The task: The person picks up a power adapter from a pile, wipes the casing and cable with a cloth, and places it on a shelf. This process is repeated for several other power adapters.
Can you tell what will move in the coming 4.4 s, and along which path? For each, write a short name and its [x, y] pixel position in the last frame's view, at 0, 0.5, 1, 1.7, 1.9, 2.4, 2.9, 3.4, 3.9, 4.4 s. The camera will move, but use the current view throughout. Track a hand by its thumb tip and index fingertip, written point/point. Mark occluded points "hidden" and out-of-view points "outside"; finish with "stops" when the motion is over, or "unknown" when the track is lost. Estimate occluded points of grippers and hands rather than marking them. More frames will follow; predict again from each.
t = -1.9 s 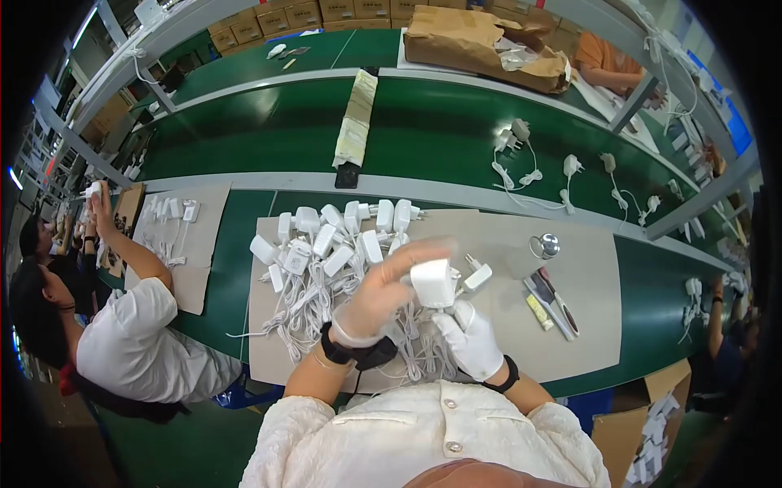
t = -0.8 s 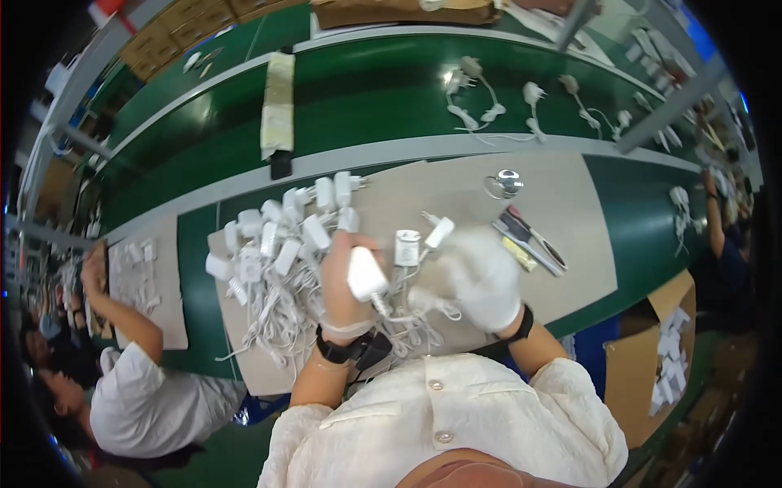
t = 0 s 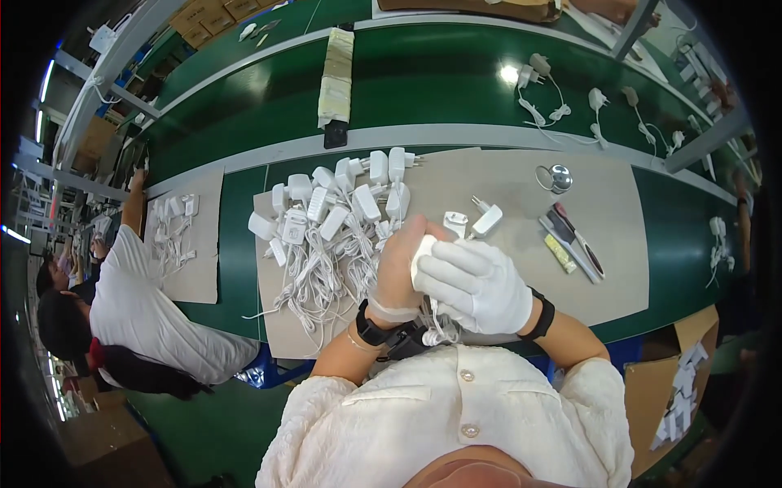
white power adapter with cable: [424, 259] [434, 273] [429, 258] [430, 242] [432, 236] [480, 90] [471, 64] [503, 88] stops
white power adapter with cable: [487, 220] [487, 220] [487, 220] [487, 220] [487, 220] [464, 233] [422, 257] [401, 209] [411, 208] [416, 223]
white power adapter with cable: [455, 224] [455, 224] [455, 224] hidden hidden hidden hidden hidden [423, 318] [449, 288]
left hand: [413, 221]/[447, 239] [412, 223]/[448, 243] [412, 220]/[440, 230] [439, 222]/[466, 215] [435, 216]/[465, 219] [490, 223]/[479, 216] [419, 276]/[434, 231] [378, 209]/[409, 172] [392, 197]/[418, 161] [405, 185]/[423, 225]
right hand: [447, 297]/[428, 275] [446, 265]/[452, 262] [449, 260]/[447, 261] [466, 275]/[454, 279] [468, 275]/[462, 291] [481, 115]/[469, 127] [468, 84]/[477, 87] [426, 262]/[423, 269] [460, 226]/[451, 261] [460, 235]/[449, 261]

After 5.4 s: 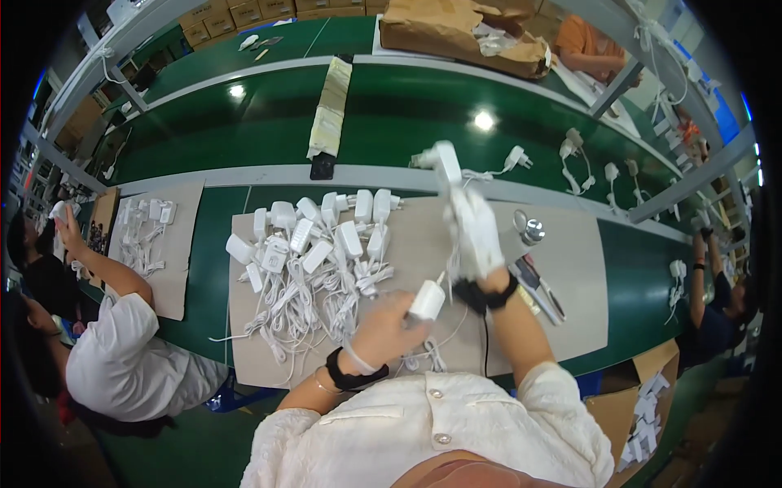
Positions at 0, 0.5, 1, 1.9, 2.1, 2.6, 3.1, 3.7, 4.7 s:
white power adapter with cable: [445, 165] [537, 121] stops
white power adapter with cable: [426, 301] [361, 298] [398, 275] [417, 270] [422, 269] [416, 286] [423, 282] [430, 273] [436, 268]
left hand: [426, 326]/[421, 310] [355, 300]/[373, 282] [382, 244]/[399, 261] [417, 295]/[417, 244] [413, 304]/[418, 248] [402, 303]/[414, 251] [387, 286]/[418, 249] [395, 284]/[416, 245] [375, 240]/[413, 241]
right hand: [455, 191]/[445, 200] [412, 210]/[401, 201] [420, 304]/[409, 320] [429, 297]/[417, 312] [428, 299]/[418, 310] [419, 314]/[418, 310] [410, 322]/[418, 320] [409, 319]/[416, 320] [434, 282]/[435, 294]

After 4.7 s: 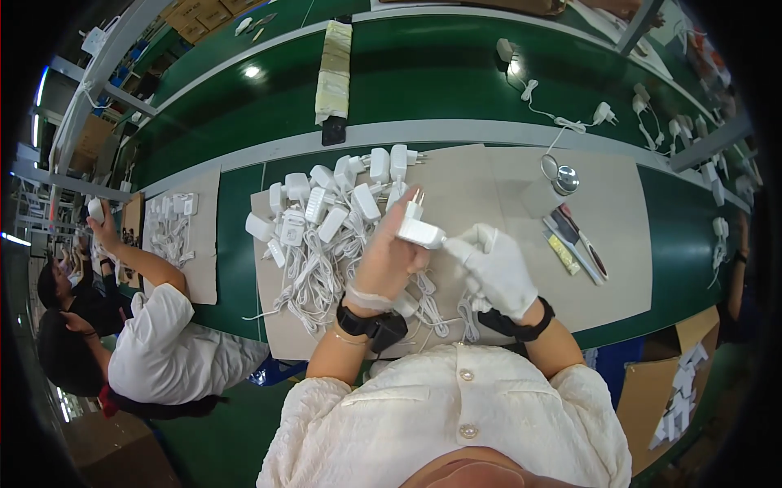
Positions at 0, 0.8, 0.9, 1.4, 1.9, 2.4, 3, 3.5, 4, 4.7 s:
white power adapter with cable: [422, 232] [477, 117] [487, 76] [507, 49] stops
white power adapter with cable: [397, 195] [394, 206] [394, 209] [391, 220] [399, 232] [406, 237] [432, 228] [454, 211] [476, 215] [465, 57]
white power adapter with cable: hidden hidden hidden hidden hidden hidden [375, 203] [375, 203] [386, 213] [400, 227]
white power adapter with cable: [398, 161] [398, 161] [398, 161] [398, 161] [398, 161] [398, 161] [398, 161] [398, 161] [398, 161] [398, 184]
left hand: [383, 201]/[427, 196] [407, 170]/[392, 161] [404, 176]/[394, 172] [390, 239]/[402, 199] [397, 252]/[427, 200] [394, 211]/[414, 174] [415, 218]/[424, 197] [419, 241]/[416, 203] [408, 210]/[380, 181] [408, 232]/[406, 207]
right hand: [449, 241]/[454, 254] [474, 126]/[455, 147] [475, 88]/[471, 97] [437, 227]/[425, 219] [409, 273]/[431, 262] [442, 251]/[440, 275] [459, 244]/[453, 258] [466, 230]/[459, 222] [475, 223]/[464, 202] [473, 75]/[478, 71]

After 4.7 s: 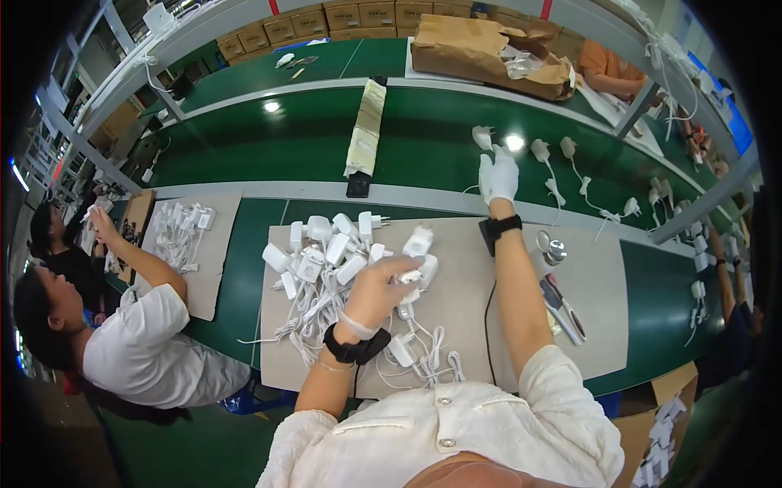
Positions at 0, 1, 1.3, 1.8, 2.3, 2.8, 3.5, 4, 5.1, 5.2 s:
white power adapter with cable: [483, 137] [562, 166] stops
white power adapter with cable: [409, 279] [415, 287] [425, 283] [438, 282] [430, 278] [472, 233] [535, 147] stops
white power adapter with cable: [419, 242] [423, 237] [423, 237] [423, 237] [431, 234] [412, 257] [386, 286] [387, 292] [444, 235] [446, 205]
left hand: [415, 286]/[416, 264] [402, 293]/[421, 242] [420, 293]/[433, 242] [441, 300]/[441, 251] [439, 242]/[427, 207] [400, 247]/[415, 239] [381, 279]/[395, 245] [372, 282]/[417, 245] [417, 251]/[416, 239] [437, 272]/[425, 247]
right hand: [487, 153]/[491, 150] [415, 329]/[429, 331] [445, 309]/[437, 329] [446, 310]/[442, 303] [439, 317]/[445, 312] [490, 266]/[473, 278] [460, 221]/[460, 210] [409, 337]/[411, 329] [467, 259]/[458, 275] [468, 229]/[459, 240]

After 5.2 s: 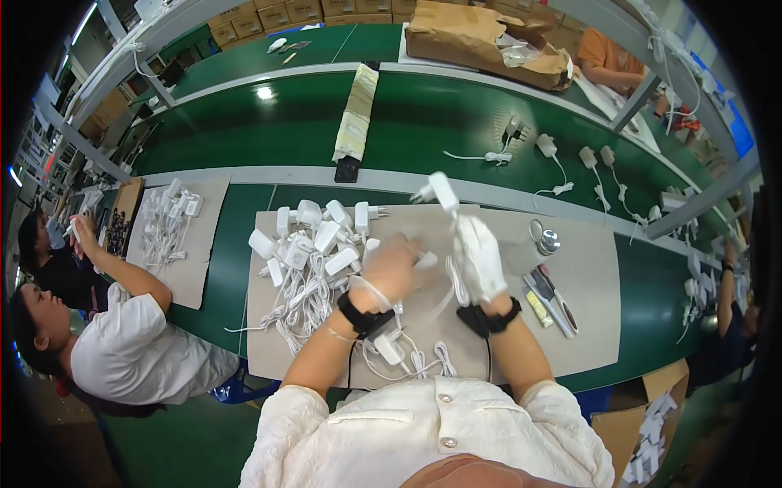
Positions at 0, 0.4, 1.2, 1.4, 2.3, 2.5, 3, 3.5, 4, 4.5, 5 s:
white power adapter with cable: [442, 192] [464, 123] stops
white power adapter with cable: [423, 260] [428, 258] [403, 260] [407, 263] [439, 255] [444, 242] [447, 160] [409, 122] stops
white power adapter with cable: [397, 297] [397, 297] [397, 297] [397, 297] [397, 297] [397, 297] [392, 286] [373, 290] [391, 280] [428, 261] [438, 276]
left hand: [430, 261]/[419, 235] [435, 270]/[431, 249] [379, 257]/[407, 224] [388, 264]/[419, 226] [418, 247]/[439, 237] [411, 261]/[402, 251] [396, 292]/[399, 267] [376, 296]/[388, 260] [382, 278]/[398, 235] [398, 252]/[422, 251] [430, 299]/[431, 260]
right hand: [463, 218]/[454, 229] [472, 148]/[475, 143] [416, 313]/[425, 287] [417, 311]/[426, 298] [475, 284]/[458, 301] [478, 267]/[471, 281] [461, 180]/[452, 192] [430, 234]/[427, 235] [412, 317]/[407, 325] [454, 288]/[440, 316] [440, 297]/[435, 285]

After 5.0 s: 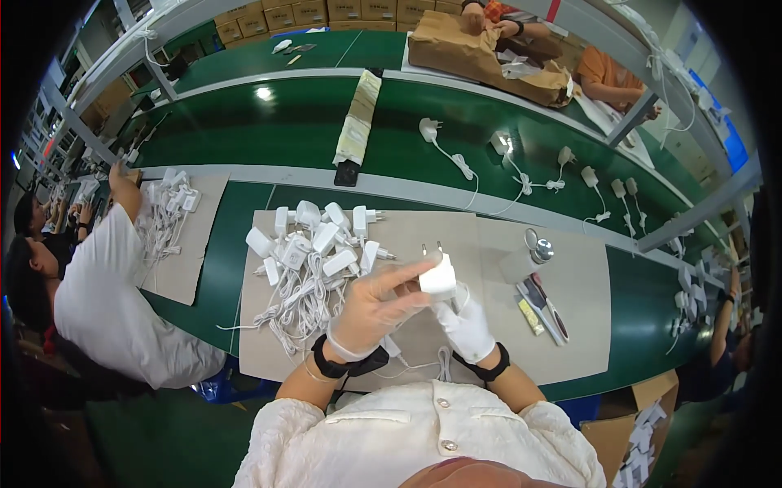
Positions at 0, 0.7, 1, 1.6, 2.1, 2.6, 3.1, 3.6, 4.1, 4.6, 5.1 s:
white power adapter with cable: [437, 277] [415, 218] [393, 237] [429, 163] [453, 117] stops
white power adapter with cable: [359, 221] [359, 221] [359, 221] [359, 221] [378, 216] [413, 281] [418, 266] [409, 278] [422, 266] [406, 281] [389, 292]
left hand: [427, 301]/[429, 264] [368, 261]/[365, 225] [395, 256]/[399, 218] [349, 220]/[343, 210] [381, 229]/[367, 213] [388, 274]/[414, 240] [399, 273]/[414, 227] [404, 278]/[419, 238] [401, 274]/[425, 243] [378, 271]/[412, 243] [358, 270]/[391, 262]
right hand: [435, 301]/[431, 289] [430, 253]/[434, 261] [416, 274]/[424, 284] [433, 182]/[436, 194] [428, 198]/[434, 198] [417, 324]/[421, 310] [427, 307]/[428, 310] [410, 316]/[417, 317] [452, 287]/[435, 309] [408, 327]/[421, 332] [398, 329]/[421, 337]

